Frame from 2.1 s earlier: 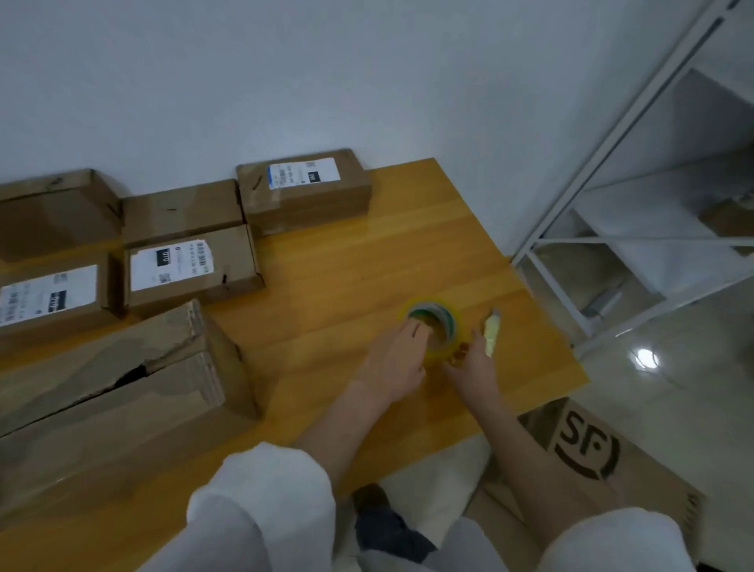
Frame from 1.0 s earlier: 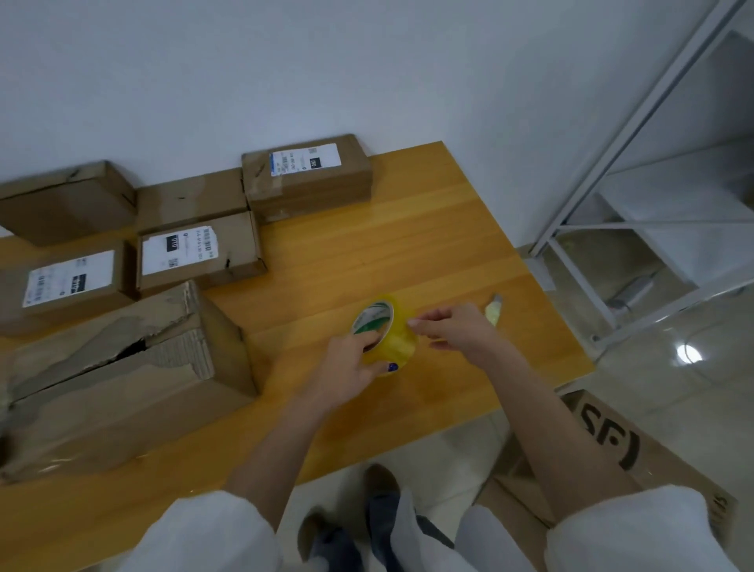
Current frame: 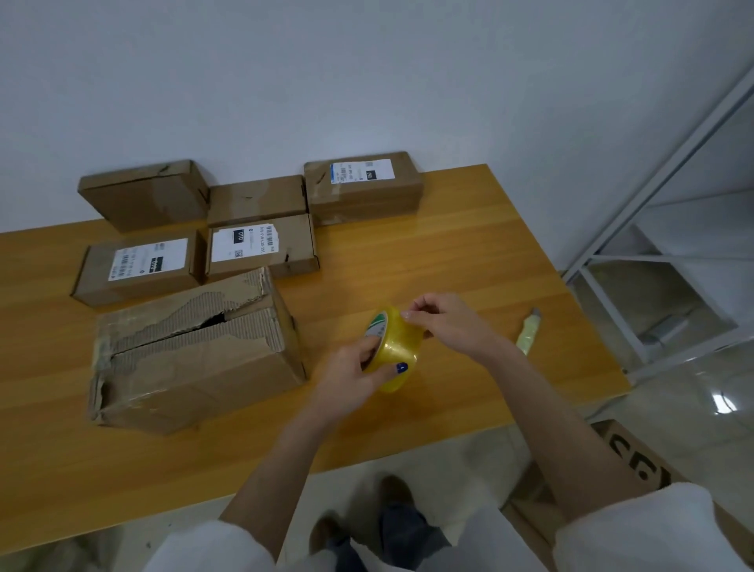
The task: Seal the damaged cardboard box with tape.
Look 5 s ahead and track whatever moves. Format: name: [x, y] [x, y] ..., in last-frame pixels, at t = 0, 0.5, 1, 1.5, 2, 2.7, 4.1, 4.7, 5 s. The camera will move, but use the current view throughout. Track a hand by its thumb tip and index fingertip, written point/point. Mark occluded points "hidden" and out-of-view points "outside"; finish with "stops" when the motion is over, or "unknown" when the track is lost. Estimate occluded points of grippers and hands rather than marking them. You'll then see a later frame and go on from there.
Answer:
yellow packing tape roll: [392, 346] [397, 351] [385, 351] [375, 344] [385, 345] [391, 335] [326, 251] [346, 250] [339, 273]
large damaged cardboard box: [194, 349] [194, 349] [194, 349] [194, 349] [194, 349] [194, 349] [263, 311] [288, 316] [305, 326]
left hand: [403, 365]/[397, 356] [405, 368]/[390, 367] [402, 364]/[389, 363] [393, 360]/[385, 355] [402, 362]/[397, 348] [393, 304]/[400, 326] [315, 317]/[266, 278] [315, 349]/[301, 297] [288, 355]/[303, 304]
right hand: [398, 313]/[403, 320] [411, 320]/[419, 326] [429, 294]/[430, 296] [391, 320]/[399, 328] [402, 320]/[410, 330] [386, 262]/[389, 267] [318, 152]/[322, 152] [340, 158]/[344, 159] [340, 168]/[342, 170]

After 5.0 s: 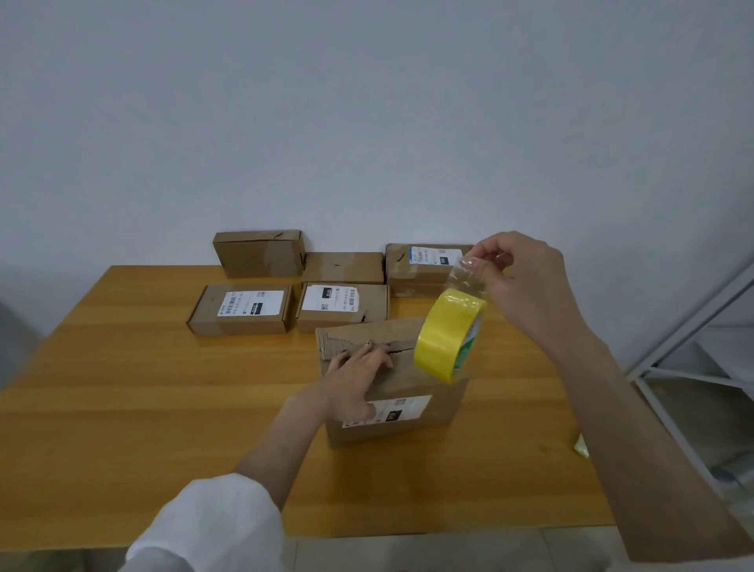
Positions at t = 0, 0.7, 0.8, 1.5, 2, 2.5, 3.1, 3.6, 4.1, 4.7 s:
yellow packing tape roll: [450, 336] [444, 337] [434, 325] [363, 376] [334, 363] [325, 360] [272, 377] [247, 385] [262, 377] [257, 372]
left hand: [372, 403]/[390, 360] [431, 378]/[405, 306] [437, 369]/[425, 324] [371, 369]/[379, 364] [346, 346]/[345, 369] [351, 339]/[342, 357] [283, 326]/[278, 363] [294, 344]/[251, 365] [295, 338]/[262, 358] [292, 340]/[262, 364]
right hand: [464, 259]/[467, 260] [454, 259]/[458, 262] [442, 244]/[446, 249] [404, 280]/[408, 287] [419, 255]/[426, 259] [412, 262]/[417, 267] [435, 270]/[443, 275] [456, 283]/[461, 290] [458, 324]/[463, 333] [468, 312]/[474, 319]

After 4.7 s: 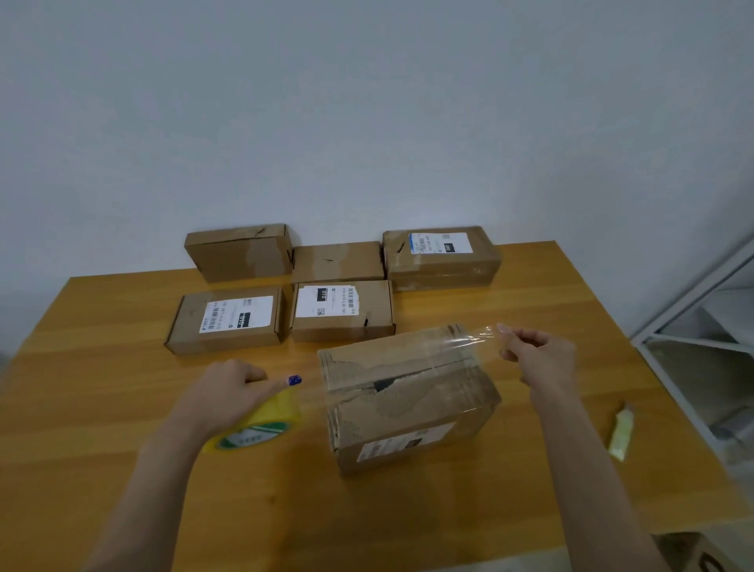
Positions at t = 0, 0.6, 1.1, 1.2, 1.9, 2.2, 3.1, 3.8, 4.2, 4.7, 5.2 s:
yellow packing tape roll: [253, 421] [255, 430] [254, 429] [254, 431] [257, 436] [264, 440] [278, 440] [287, 439] [285, 437] [293, 442] [293, 446]
left hand: [291, 372]/[258, 406] [291, 382]/[257, 413] [290, 381]/[260, 412] [290, 382]/[261, 414] [292, 387]/[262, 418] [294, 392]/[267, 422] [310, 393]/[281, 422] [308, 392]/[278, 419] [309, 393]/[281, 419] [312, 397]/[293, 426] [316, 399]/[286, 428]
right hand: [495, 322]/[504, 332] [489, 334]/[499, 345] [484, 336]/[494, 345] [484, 336]/[493, 346] [483, 341]/[492, 350] [479, 345]/[488, 353] [467, 360]/[479, 378] [430, 316]/[453, 299] [283, 358]/[306, 314] [420, 312]/[449, 290] [355, 464]/[299, 357]

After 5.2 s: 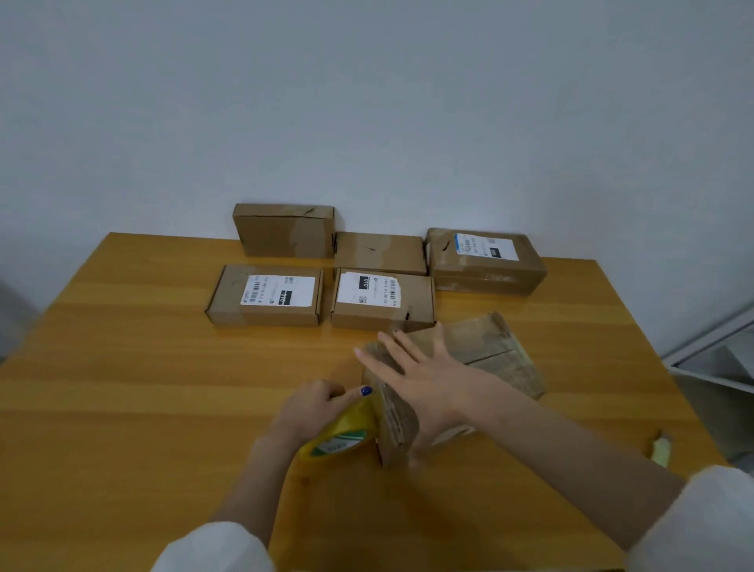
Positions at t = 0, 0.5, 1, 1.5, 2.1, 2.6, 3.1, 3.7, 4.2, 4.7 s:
yellow packing tape roll: [338, 430] [332, 423] [333, 327] [399, 279] [444, 293] [465, 286] [459, 289] [390, 277] [318, 296] [318, 310]
large damaged cardboard box: [450, 384] [455, 391] [427, 359] [412, 349] [434, 355] [437, 359] [439, 356] stops
left hand: [363, 387]/[332, 412] [356, 382]/[330, 408] [355, 293]/[350, 310] [459, 253]/[421, 262] [512, 253]/[464, 261] [472, 250]/[451, 288] [484, 243]/[456, 280] [457, 251]/[391, 261] [394, 285]/[321, 268] [385, 282]/[324, 296]
right hand: [407, 457]/[358, 342] [395, 444]/[357, 349] [417, 392]/[410, 289] [453, 395]/[463, 289] [466, 386]/[472, 297] [477, 382]/[495, 278] [478, 378]/[491, 280] stops

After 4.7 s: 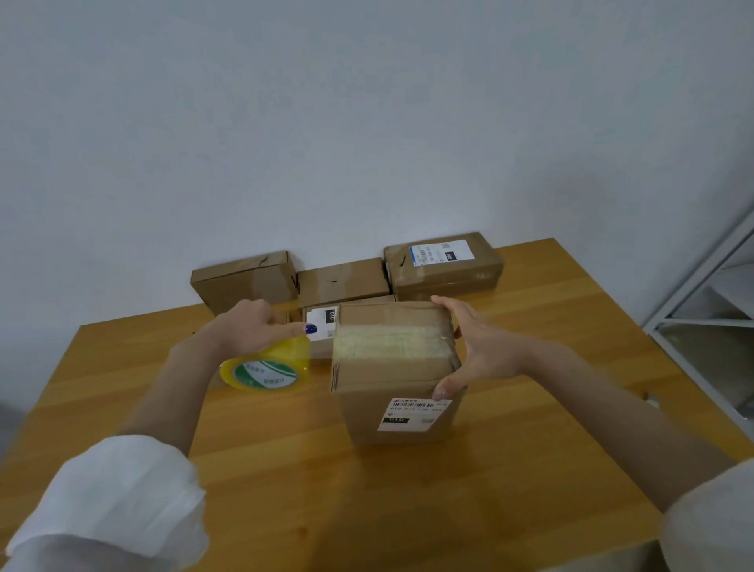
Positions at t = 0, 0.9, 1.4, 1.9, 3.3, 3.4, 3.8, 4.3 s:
yellow packing tape roll: [265, 363] [297, 388] [298, 391] [284, 389] [378, 340] [377, 341] stops
large damaged cardboard box: [395, 372] [395, 373] [395, 373] [393, 372] [363, 397] stops
left hand: [317, 323]/[276, 345] [322, 345]/[302, 375] [327, 344]/[311, 370] [323, 339]/[287, 370] [378, 304]/[381, 323] [372, 306]/[379, 319] [346, 307]/[350, 320] [368, 297]/[349, 329]
right hand: [433, 394]/[429, 295] [302, 288]/[329, 263] [422, 298]/[435, 277] [342, 404]/[315, 327] [430, 324]/[415, 339] [427, 316]/[416, 349] [415, 317]/[405, 334] [418, 317]/[408, 336]

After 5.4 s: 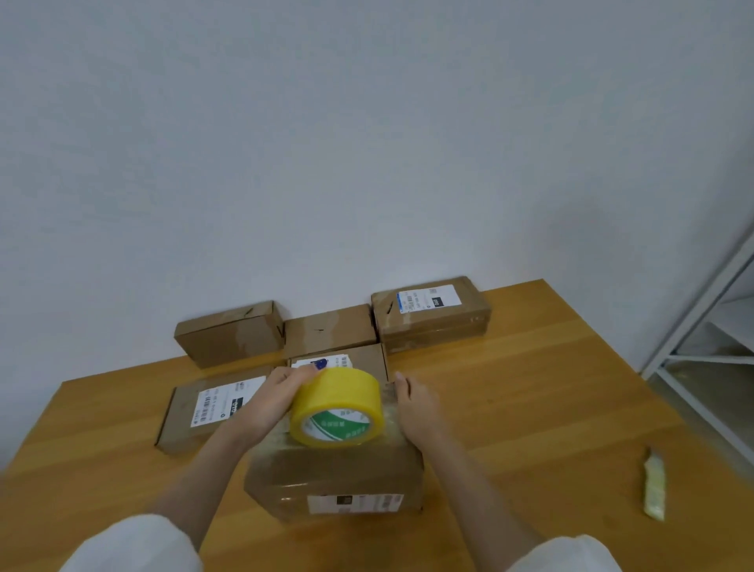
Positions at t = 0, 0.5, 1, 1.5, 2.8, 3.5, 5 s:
yellow packing tape roll: [336, 409] [339, 407] [298, 414] [230, 424] [191, 459] [204, 464] [217, 488]
left hand: [323, 359]/[315, 374] [318, 355]/[314, 373] [318, 357]/[281, 392] [263, 377]/[255, 398] [211, 400]/[173, 437] [215, 410]/[203, 442] [224, 431]/[212, 470]
right hand: [398, 373]/[392, 391] [404, 366]/[397, 381] [400, 368]/[397, 395] [397, 370]/[398, 388] [390, 369]/[394, 387] [388, 371]/[394, 389] [362, 384]/[376, 375]

